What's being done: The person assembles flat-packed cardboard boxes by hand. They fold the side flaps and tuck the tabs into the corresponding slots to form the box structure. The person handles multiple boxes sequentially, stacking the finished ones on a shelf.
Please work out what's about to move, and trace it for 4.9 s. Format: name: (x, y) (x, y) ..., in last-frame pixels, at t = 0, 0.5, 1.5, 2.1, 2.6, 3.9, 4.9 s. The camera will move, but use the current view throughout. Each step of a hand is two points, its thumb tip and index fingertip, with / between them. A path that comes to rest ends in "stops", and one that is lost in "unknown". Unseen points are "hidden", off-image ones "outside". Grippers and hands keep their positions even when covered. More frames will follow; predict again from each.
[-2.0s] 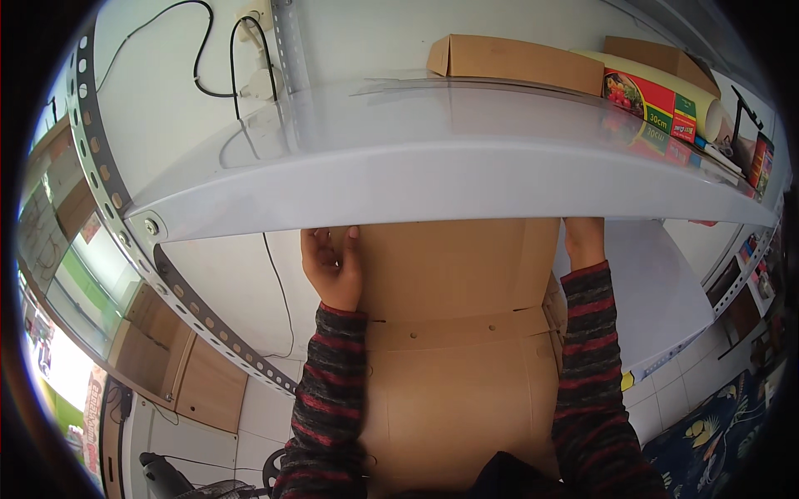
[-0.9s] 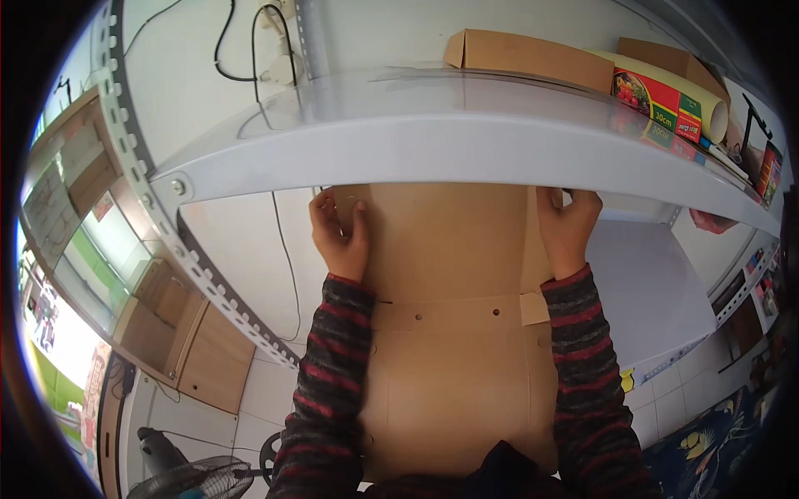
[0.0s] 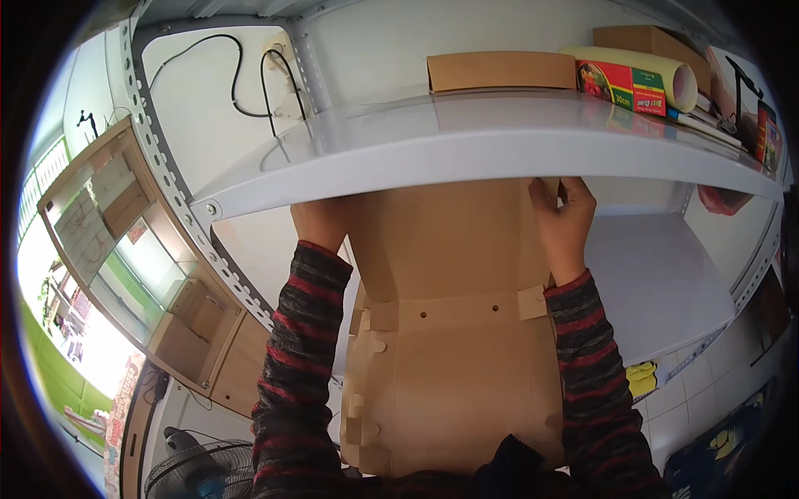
brown cardboard box blank: (457, 317) (460, 319) (464, 360) (468, 380) (473, 378) (466, 379) (469, 340)
left hand: (354, 181)/(345, 174) (368, 203)/(375, 189) (348, 357)/(365, 319) (458, 357)/(452, 306) (464, 353)/(454, 308) (428, 447)/(441, 389) (435, 277)/(423, 246)
right hand: (535, 176)/(543, 176) (549, 192)/(553, 189) (576, 366)/(575, 358) (536, 445)/(525, 429) (538, 434)/(525, 413) (545, 437)/(536, 416) (552, 458)/(568, 436)

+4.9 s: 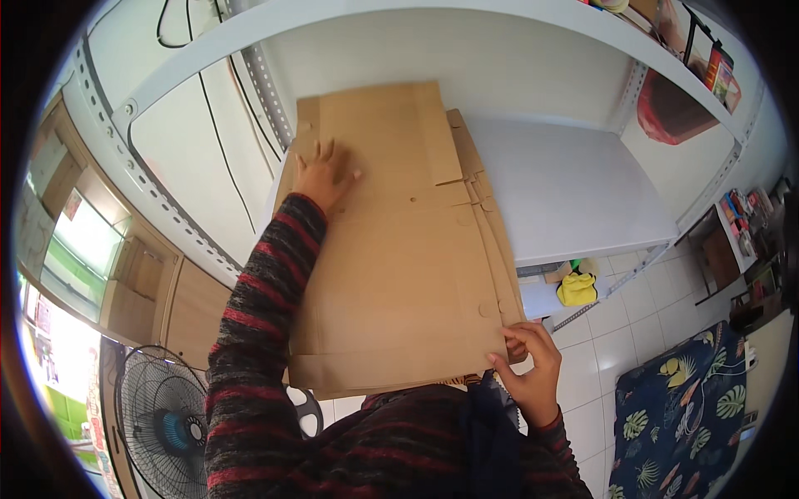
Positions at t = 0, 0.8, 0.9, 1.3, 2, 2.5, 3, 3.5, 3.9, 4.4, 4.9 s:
brown cardboard box blank: (390, 231) (378, 234) (375, 235) (377, 235) (379, 235) (377, 236) (375, 235) (367, 239) (365, 232) (372, 227) (371, 223)
left hand: (354, 176)/(341, 147) (295, 321)/(279, 301) (298, 326)/(286, 307) (299, 330)/(287, 309) (300, 383)/(287, 372) (301, 397)/(289, 369) (300, 391)/(288, 369) (239, 341)/(267, 317) (196, 336)/(238, 293) (282, 336)/(271, 329) (307, 360)/(287, 335)
right hand: (495, 356)/(507, 331) (495, 321)/(506, 285) (495, 320)/(504, 284) (498, 322)/(503, 290) (504, 323)/(504, 292) (502, 322)/(504, 294) (503, 322)/(503, 295) (508, 365)/(517, 285) (508, 302)/(520, 276) (507, 291)/(504, 273) (492, 315)/(502, 295)

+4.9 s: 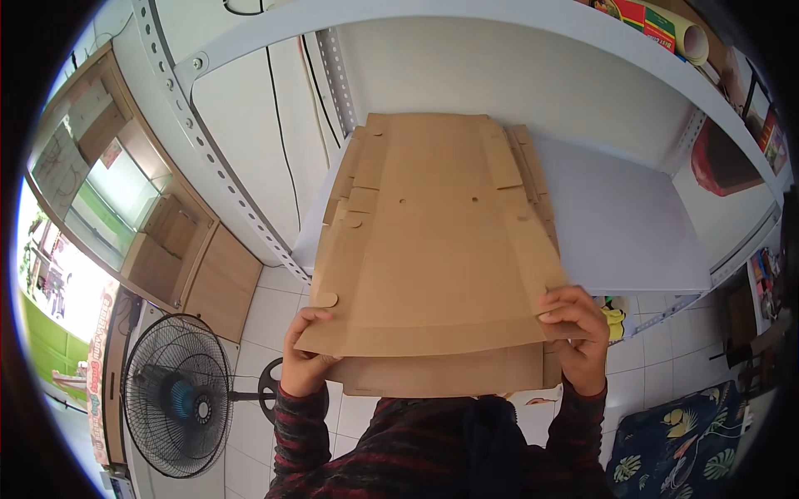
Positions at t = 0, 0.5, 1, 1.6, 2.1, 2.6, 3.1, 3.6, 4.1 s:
brown cardboard box blank: (438, 228) (440, 227) (437, 228) (437, 227) (438, 226) (438, 229) (440, 232) (444, 242) (445, 244)
left hand: (345, 353)/(327, 324) (362, 323)/(354, 322) (362, 319)/(351, 319) (359, 316)/(354, 314) (358, 314)/(354, 311) (313, 308)/(343, 319) (338, 305)/(339, 282) (345, 326)/(341, 279) (405, 330)/(393, 283)
right hand: (538, 339)/(552, 322) (526, 318)/(542, 314) (519, 322)/(548, 291) (448, 341)/(451, 338) (509, 334)/(511, 329) (534, 351)/(538, 342) (553, 311)/(554, 281) (595, 299)/(563, 264) (523, 335)/(512, 274)

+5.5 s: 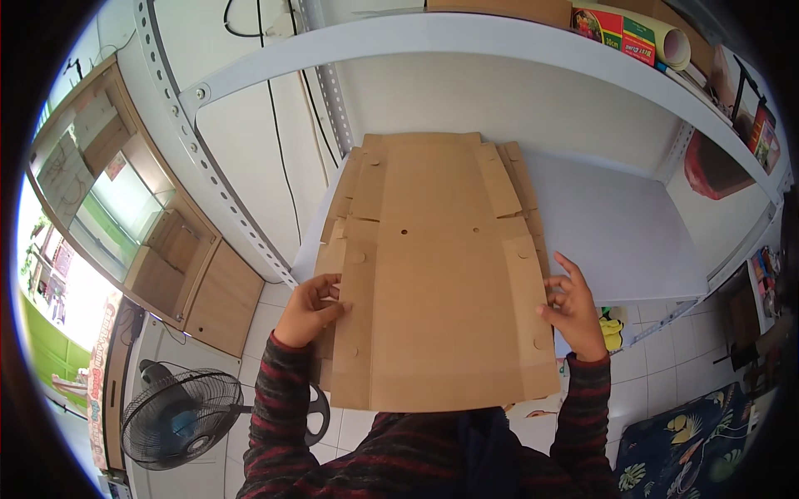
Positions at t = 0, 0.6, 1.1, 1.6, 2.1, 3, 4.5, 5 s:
brown cardboard box blank: (439, 262) (438, 248) (438, 242) (443, 242) (438, 243) (454, 237) (449, 304) (446, 238)
left hand: (347, 308)/(347, 281) (342, 244)/(362, 243) (369, 219)/(370, 207) (410, 230)/(396, 223) (365, 247)/(355, 205) (332, 301)/(334, 290) (365, 322)/(374, 305) (377, 291)/(367, 288)
right hand: (540, 310)/(557, 256) (544, 256)/(543, 242) (515, 213)/(516, 204) (480, 235)/(489, 219) (513, 239)/(521, 213) (618, 294)/(572, 269) (532, 328)/(521, 313) (516, 283)/(522, 279)

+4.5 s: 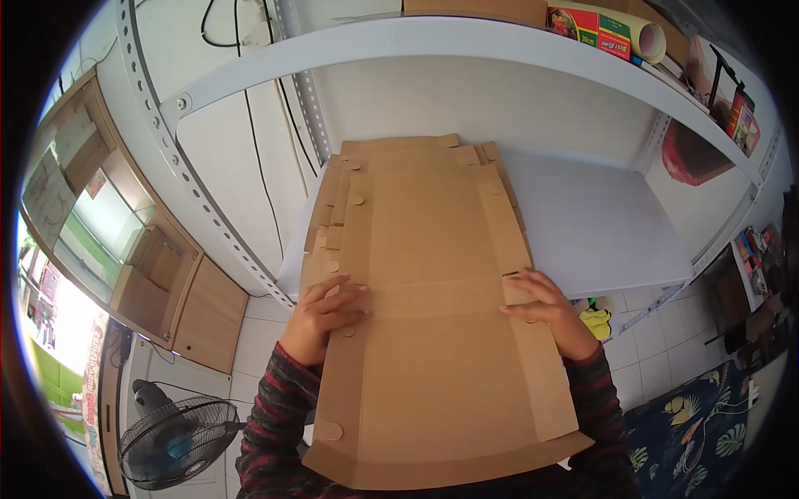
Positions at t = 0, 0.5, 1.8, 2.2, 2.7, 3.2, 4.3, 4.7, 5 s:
brown cardboard box blank: (437, 306) (430, 240) (435, 316) (431, 219) (427, 243) (414, 229) (429, 196) (511, 279) (492, 286)
left hand: (355, 329)/(362, 312) (364, 297)/(354, 295) (363, 325)/(368, 314) (365, 278)/(348, 250) (411, 333)/(411, 278) (343, 278)/(335, 247) (340, 297)/(343, 275) (431, 382)/(465, 354) (364, 251)/(354, 215)
right hand: (522, 324)/(510, 310) (502, 281)/(508, 276) (518, 302)/(511, 291) (500, 267)/(509, 246) (495, 268)/(518, 231) (469, 264)/(484, 232) (528, 234)/(527, 214) (577, 223)/(570, 211) (610, 253)/(589, 232)

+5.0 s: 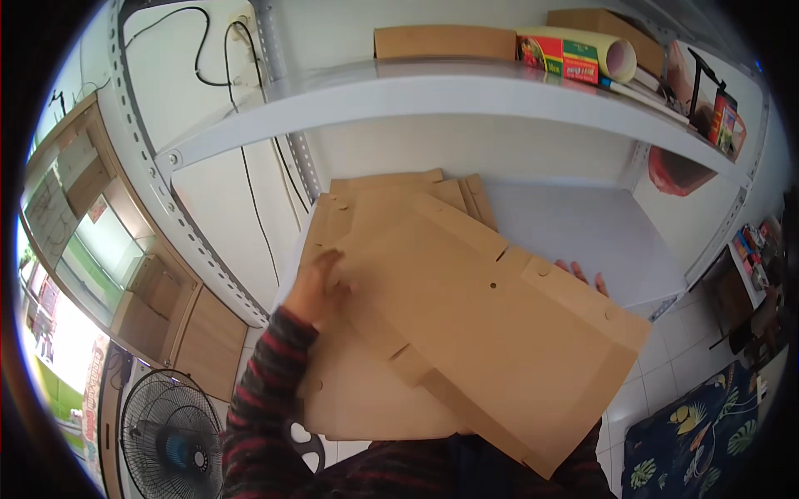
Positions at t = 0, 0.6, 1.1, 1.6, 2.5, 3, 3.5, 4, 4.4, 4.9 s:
brown cardboard box blank: (474, 318) (473, 311) (472, 278) (467, 289) (462, 296) (468, 302) stops
left hand: (352, 288)/(342, 254) (362, 272)/(343, 237) (300, 270)/(299, 249) (321, 358)/(330, 335) (355, 378)/(354, 371) (396, 392)/(386, 385) (400, 392)/(409, 383) (394, 396)/(409, 386) (404, 402)/(416, 387) (410, 410)/(420, 390)
right hand: (594, 277)/(572, 259) (589, 408)/(588, 376) (624, 301)/(621, 283) (663, 282)/(638, 271) (411, 401)/(411, 394) (424, 402)/(426, 399) (426, 402)/(427, 397) (426, 405)/(428, 402) (429, 400)/(432, 396) (435, 390)/(439, 377)

